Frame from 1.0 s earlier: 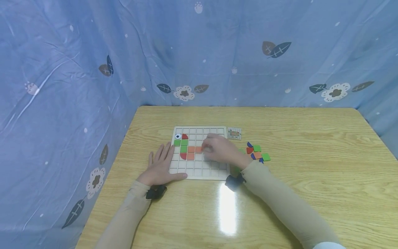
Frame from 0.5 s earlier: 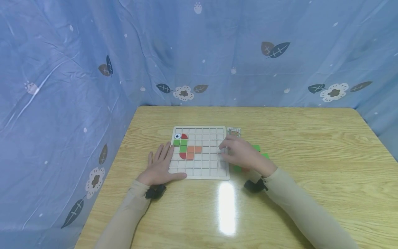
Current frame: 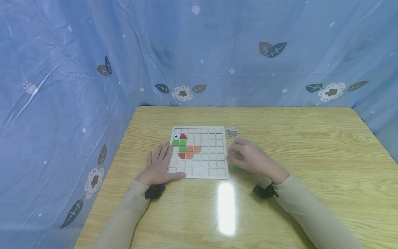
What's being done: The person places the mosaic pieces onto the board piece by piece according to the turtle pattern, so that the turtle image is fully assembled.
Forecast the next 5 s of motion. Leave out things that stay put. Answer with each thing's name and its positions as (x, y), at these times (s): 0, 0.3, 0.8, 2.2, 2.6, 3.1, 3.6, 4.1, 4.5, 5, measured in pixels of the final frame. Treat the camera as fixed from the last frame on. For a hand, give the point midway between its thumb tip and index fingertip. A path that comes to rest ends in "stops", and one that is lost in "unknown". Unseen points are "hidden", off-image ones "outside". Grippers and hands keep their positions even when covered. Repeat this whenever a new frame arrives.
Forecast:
green square tile: (235, 167) (235, 167) (236, 166) (222, 157) (202, 155) (198, 155) stops
right hand: (231, 158) (234, 159) (236, 168) (219, 161) (199, 158) stops

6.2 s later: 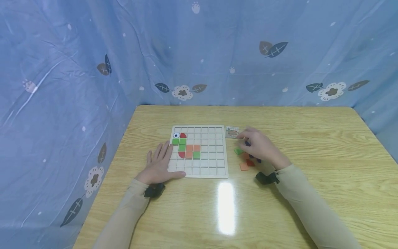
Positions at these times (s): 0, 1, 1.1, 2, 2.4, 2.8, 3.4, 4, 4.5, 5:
green square tile: (239, 151) (240, 149) (239, 149) (239, 150) (239, 151) (239, 151) (239, 151) (239, 151) (238, 150) (228, 151)
right hand: (239, 142) (237, 152) (237, 153) (237, 154) (237, 154) (238, 154) (237, 155) (237, 155) (235, 155) (225, 154)

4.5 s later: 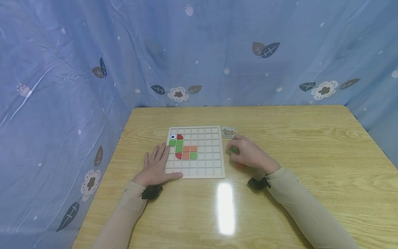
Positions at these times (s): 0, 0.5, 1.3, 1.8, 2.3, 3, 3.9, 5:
green square tile: (234, 149) (224, 150) (202, 150) stops
right hand: (232, 154) (222, 154) (200, 152) (199, 152) (200, 152) (226, 148) (238, 167) (240, 168)

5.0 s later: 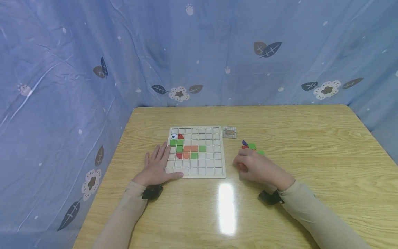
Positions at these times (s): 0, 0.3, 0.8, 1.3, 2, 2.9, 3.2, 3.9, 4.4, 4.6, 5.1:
orange square tile: (242, 166) (242, 166) (234, 161) (210, 153) (202, 152) (203, 155) stops
right hand: (241, 169) (241, 169) (231, 166) (208, 159) (198, 157) (202, 159) (204, 159) (231, 152) (239, 156) (242, 157) (243, 159)

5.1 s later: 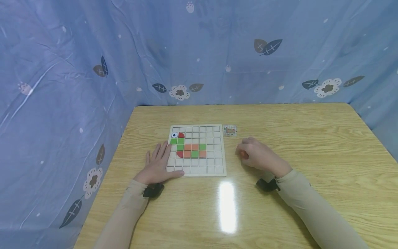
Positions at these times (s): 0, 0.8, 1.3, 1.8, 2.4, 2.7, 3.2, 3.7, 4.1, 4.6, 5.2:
orange square tile: (243, 154) (241, 153) (228, 148) (214, 144) (211, 145) stops
right hand: (244, 158) (238, 158) (222, 154) (210, 149) (208, 150) (210, 150) (211, 150) (224, 146) (237, 146) (252, 144) (251, 150)

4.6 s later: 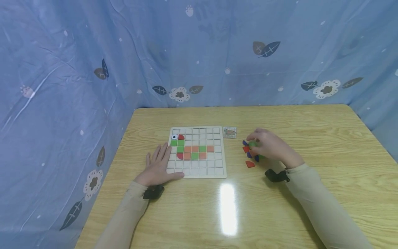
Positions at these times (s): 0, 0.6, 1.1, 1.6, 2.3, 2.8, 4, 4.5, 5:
green square tile: (252, 145) (253, 147) (256, 144) (257, 144) (243, 147) (222, 149) (211, 155) stops
right hand: (251, 145) (251, 152) (255, 148) (256, 147) (240, 150) (220, 154) (210, 159) (210, 159) (215, 153)

